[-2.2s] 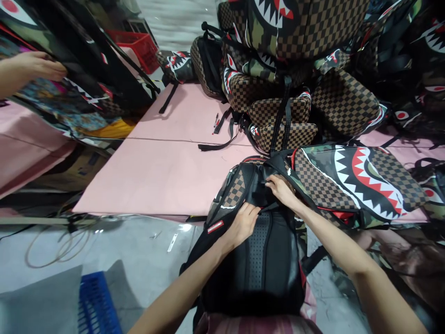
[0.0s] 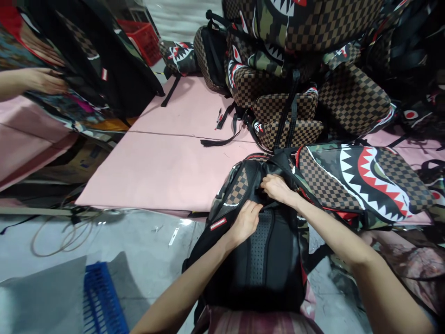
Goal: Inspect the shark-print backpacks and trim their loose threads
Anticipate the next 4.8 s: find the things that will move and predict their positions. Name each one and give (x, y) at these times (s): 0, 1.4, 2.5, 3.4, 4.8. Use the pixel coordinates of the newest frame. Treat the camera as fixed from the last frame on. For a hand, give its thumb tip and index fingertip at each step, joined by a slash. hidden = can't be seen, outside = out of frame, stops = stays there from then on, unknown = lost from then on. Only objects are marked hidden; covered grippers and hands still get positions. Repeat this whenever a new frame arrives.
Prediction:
small black thread snips: (261, 188) (266, 214) (264, 213) hidden hidden
right hand: (264, 189)/(264, 191) (269, 216)/(269, 217) (266, 216)/(266, 215) (268, 202)/(270, 203) (268, 207)/(270, 208)

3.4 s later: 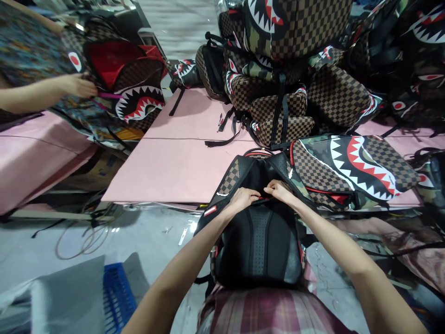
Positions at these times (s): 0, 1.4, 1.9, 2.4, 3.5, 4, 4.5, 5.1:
checkered camo shark-print backpack: (254, 225) (257, 221) (256, 221) (255, 221) (256, 220) (256, 219) (253, 218) (253, 215)
small black thread snips: hidden hidden hidden hidden (304, 203) (345, 224) (326, 242) (321, 258)
left hand: (256, 198)/(260, 196) (251, 194)/(255, 194) (257, 199)/(261, 192) (254, 188)/(254, 195) (272, 196)/(273, 191) (298, 217)/(295, 220) (226, 227)/(227, 219) (202, 249)/(203, 250)
right hand: (265, 188)/(267, 189) (265, 192)/(267, 194) (265, 192)/(267, 193) (264, 192)/(266, 194) (308, 211)/(302, 206) (337, 227)/(329, 227) (315, 245)/(317, 232) (313, 252)/(315, 247)

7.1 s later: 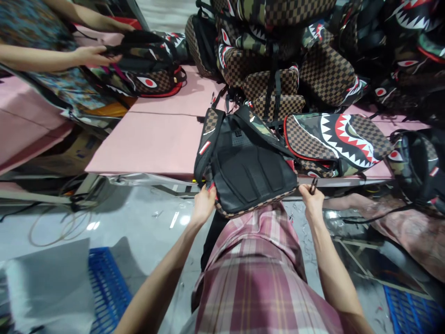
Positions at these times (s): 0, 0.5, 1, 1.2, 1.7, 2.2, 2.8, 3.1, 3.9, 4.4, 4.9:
checkered camo shark-print backpack: (247, 163) (236, 179) (239, 180) (240, 177) (240, 178) (240, 178) (245, 175) (242, 180) (241, 175) (240, 178) (240, 180)
small black thread snips: (313, 186) (279, 195) (298, 191) (295, 199) (280, 229) (278, 231) (302, 207) (286, 175) (275, 186) (297, 174) (289, 169)
right hand: (301, 187)/(301, 188) (278, 194)/(282, 188) (287, 192)/(288, 191) (289, 198)/(289, 194) (284, 232)/(283, 231) (280, 232)/(279, 230) (291, 207)/(295, 201) (281, 175)/(283, 165) (268, 186)/(265, 186) (288, 171)/(288, 180) (288, 167)/(285, 170)

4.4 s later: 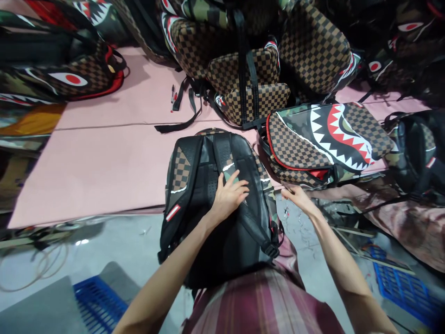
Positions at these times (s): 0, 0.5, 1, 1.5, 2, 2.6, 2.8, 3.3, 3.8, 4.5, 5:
checkered camo shark-print backpack: (219, 209) (220, 211) (219, 210) (221, 209) (220, 208) (222, 212) (224, 213) (224, 211) (224, 210) (224, 213) (216, 221)
small black thread snips: (289, 190) (279, 183) (261, 193) (266, 194) (280, 194) (277, 197) (274, 194) (272, 191) (273, 190) (301, 209) (268, 214)
left hand: (246, 193)/(249, 193) (246, 194)/(249, 193) (247, 193)/(250, 192) (246, 193)/(250, 193) (262, 196)/(263, 196) (261, 191)/(261, 193) (261, 188)/(261, 190) (263, 195)/(262, 196) (262, 193)/(263, 194) (174, 226)/(149, 213) (146, 239)/(135, 216)
right hand: (278, 189)/(279, 197) (278, 183)/(274, 184) (269, 195)/(268, 187) (267, 196)/(265, 190) (277, 197)/(283, 188) (279, 200)/(278, 197) (278, 199)/(276, 195) (277, 196)/(274, 194) (277, 196)/(274, 197) (295, 208)/(293, 207) (261, 220)/(264, 203)

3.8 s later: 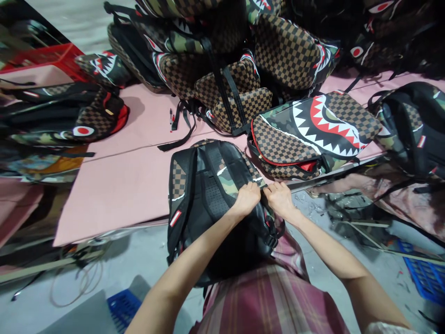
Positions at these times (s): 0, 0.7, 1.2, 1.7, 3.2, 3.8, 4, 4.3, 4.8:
checkered camo shark-print backpack: (220, 212) (221, 215) (209, 221) (215, 210) (213, 215) (211, 218) (211, 219) (204, 224) (209, 219)
small black thread snips: (264, 187) (294, 202) (259, 210) (267, 208) (207, 211) (182, 215) (180, 215) (195, 209) (230, 219)
left hand: (254, 192)/(256, 193) (175, 230)/(154, 221) (147, 241)/(138, 222) unknown
right hand: (268, 192)/(267, 194) (287, 202)/(287, 201) (253, 217)/(255, 201) (255, 213)/(259, 198) (205, 213)/(202, 209) (182, 218)/(191, 214) (181, 217)/(189, 215) (197, 211)/(201, 206) (228, 224)/(234, 211)

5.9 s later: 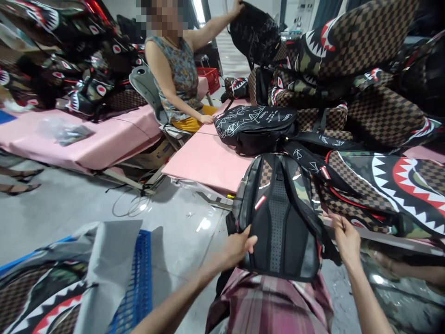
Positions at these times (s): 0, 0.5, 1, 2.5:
checkered camo shark-print backpack: (278, 219) (278, 220) (276, 222) (164, 152)
small black thread snips: (330, 218) (331, 224) (326, 218) (343, 223)
left hand: (255, 237)/(255, 234) (254, 233)/(254, 224) (247, 195)/(245, 195) (203, 164)/(201, 154)
right hand: (333, 220)/(330, 217) (324, 223)/(323, 223) (318, 218)/(319, 218) (330, 217)/(326, 217)

